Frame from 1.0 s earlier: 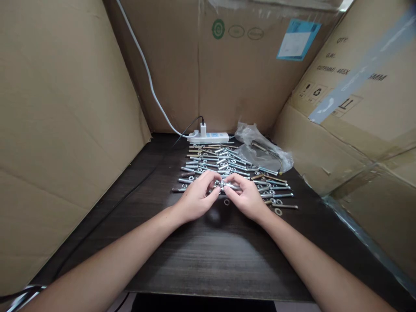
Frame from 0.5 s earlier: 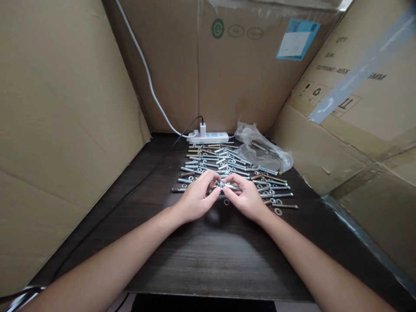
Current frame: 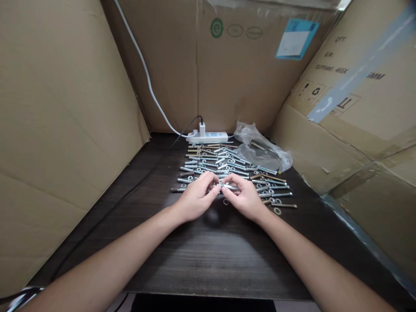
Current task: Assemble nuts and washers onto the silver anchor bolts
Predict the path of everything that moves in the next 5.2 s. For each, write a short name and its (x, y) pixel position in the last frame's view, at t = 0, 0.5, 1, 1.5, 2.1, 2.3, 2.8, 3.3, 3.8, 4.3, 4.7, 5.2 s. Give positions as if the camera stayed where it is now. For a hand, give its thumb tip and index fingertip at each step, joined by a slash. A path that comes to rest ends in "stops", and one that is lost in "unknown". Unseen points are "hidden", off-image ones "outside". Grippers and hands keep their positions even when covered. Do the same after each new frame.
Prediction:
right hand: (222, 190)/(222, 188) (222, 189)/(222, 188) (222, 189)/(222, 188) (222, 189)/(222, 189) (222, 188)/(222, 188) (222, 189)/(221, 188) (223, 189)/(222, 188) (227, 182)/(228, 192) (226, 183)/(228, 194) (222, 189)/(222, 190) (221, 193)/(222, 189) (222, 193)/(225, 191)

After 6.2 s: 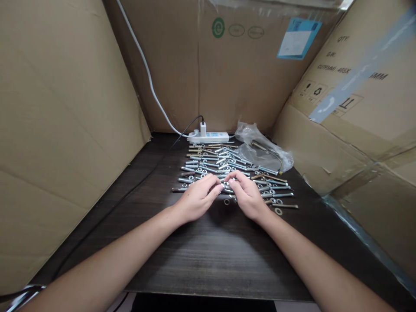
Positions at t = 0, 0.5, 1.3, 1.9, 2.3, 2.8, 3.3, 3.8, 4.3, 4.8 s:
silver anchor bolt: (228, 185) (228, 185) (226, 186) (249, 161) (259, 152) hidden hidden hidden hidden hidden
silver hex nut: (224, 185) (224, 185) (223, 186) (245, 160) (255, 150) hidden hidden hidden hidden hidden
silver anchor bolt: hidden hidden hidden hidden hidden (196, 198) (195, 197) (197, 184) (199, 183) (204, 186)
left hand: (222, 186)/(221, 192) (223, 192)/(223, 188) (222, 192)/(223, 188) (215, 183)/(218, 178) (210, 183)/(214, 186) (196, 173)/(199, 177) (178, 190)/(180, 189) (185, 181)/(189, 179) (191, 176)/(195, 166) (197, 186)/(204, 176)
right hand: (230, 181)/(226, 184) (231, 179)/(227, 183) (229, 185)/(230, 192) (249, 164)/(247, 161) (260, 154)/(260, 154) (260, 152)/(258, 149) (199, 205)/(203, 201) (209, 196)/(208, 195) (204, 202)/(205, 199) (203, 199)/(207, 195)

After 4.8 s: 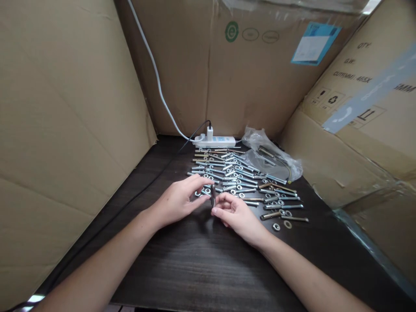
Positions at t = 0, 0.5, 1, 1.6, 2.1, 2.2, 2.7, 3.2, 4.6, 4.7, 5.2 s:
silver flat washer: (192, 205) (192, 205) (192, 206) (196, 185) (206, 190) (206, 191) (200, 186) (207, 190) (207, 196) (207, 195) (213, 201)
left hand: (206, 196)/(213, 185) (197, 189)/(205, 186) (190, 205)/(194, 207) (195, 191)/(194, 196) (205, 190)/(205, 194) (205, 190)/(206, 194) (201, 187)/(199, 194) (202, 191)/(207, 192) (206, 196)/(208, 195) (206, 195)/(207, 196) (209, 204)/(212, 201)
right hand: (213, 210)/(215, 205) (217, 202)/(215, 198) (217, 203)/(215, 198) (215, 206)/(213, 200) (212, 211)/(210, 208) (212, 211)/(210, 208) (213, 210)/(212, 206) (213, 210)/(211, 206) (213, 209)/(212, 207) (214, 208)/(213, 206) (218, 204)/(217, 206)

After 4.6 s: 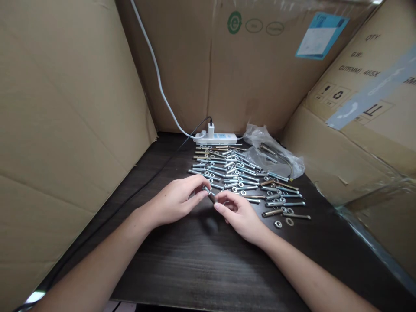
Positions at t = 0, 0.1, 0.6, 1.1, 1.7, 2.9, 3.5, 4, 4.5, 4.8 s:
silver anchor bolt: (213, 198) (213, 198) (217, 200) (222, 200) (218, 206) (221, 202) (222, 203) (222, 203) (223, 202) (224, 199)
silver hex nut: hidden hidden hidden (193, 206) (208, 205) (217, 200) (216, 202) (217, 203) (218, 202) (220, 199)
left hand: (207, 193)/(209, 192) (207, 192)/(208, 192) (210, 201)/(213, 197) (189, 212)/(195, 212) (210, 210)/(210, 209) (215, 212)/(218, 199) (217, 212)/(213, 208) (214, 206)/(213, 209) (213, 206)/(218, 205) (212, 205)/(225, 197)
right hand: (215, 206)/(213, 204) (216, 205)/(214, 203) (220, 201)/(218, 203) (222, 200)/(220, 203) (218, 206)/(217, 208) (221, 201)/(220, 208) (220, 205)/(218, 208) (220, 205)/(218, 207) (222, 203)/(220, 206) (224, 198)/(221, 203)

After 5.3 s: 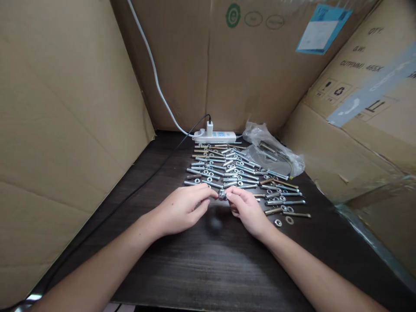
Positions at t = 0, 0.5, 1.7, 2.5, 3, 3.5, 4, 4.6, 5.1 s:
silver anchor bolt: (225, 196) (225, 198) (225, 198) (226, 197) (227, 196) (225, 200) (227, 197) (220, 208) (221, 207)
silver hex nut: (222, 195) (222, 199) (222, 198) (223, 197) (225, 196) (223, 200) (224, 197) (221, 208) (219, 206)
left hand: (207, 201)/(220, 201) (208, 206)/(226, 203) (209, 205)/(221, 204) (208, 206)/(223, 198) (210, 210)/(225, 205) (209, 209)/(229, 196) (212, 212)/(224, 211) (220, 216)/(216, 211) (217, 212)/(215, 209)
right hand: (226, 194)/(225, 203) (225, 196)/(224, 205) (226, 197)/(226, 205) (227, 194)/(228, 204) (228, 190)/(229, 202) (225, 193)/(225, 203) (228, 190)/(224, 197) (222, 196)/(218, 201) (220, 197)/(216, 206)

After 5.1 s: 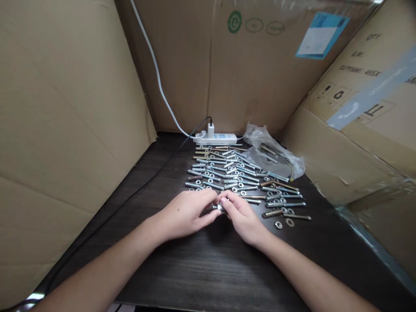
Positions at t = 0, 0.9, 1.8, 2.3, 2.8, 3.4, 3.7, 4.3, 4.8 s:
silver anchor bolt: (222, 208) (273, 158) hidden hidden hidden hidden hidden hidden hidden
silver hex nut: (220, 207) (269, 157) hidden hidden hidden hidden hidden hidden hidden
left hand: (218, 213)/(216, 211) (197, 183)/(199, 184) (186, 184)/(192, 183) (185, 188)/(189, 187) (195, 185)/(200, 183) (199, 182)/(199, 175) (204, 186)/(206, 176) (208, 196)/(217, 187) (210, 190)/(208, 190)
right hand: (221, 198)/(218, 207) (277, 161)/(276, 161) (242, 177)/(239, 178) (218, 202)/(219, 201) (222, 199)/(219, 198) (212, 207)/(214, 206) (210, 211)/(213, 208) (213, 210)/(216, 206) (213, 209)/(216, 206)

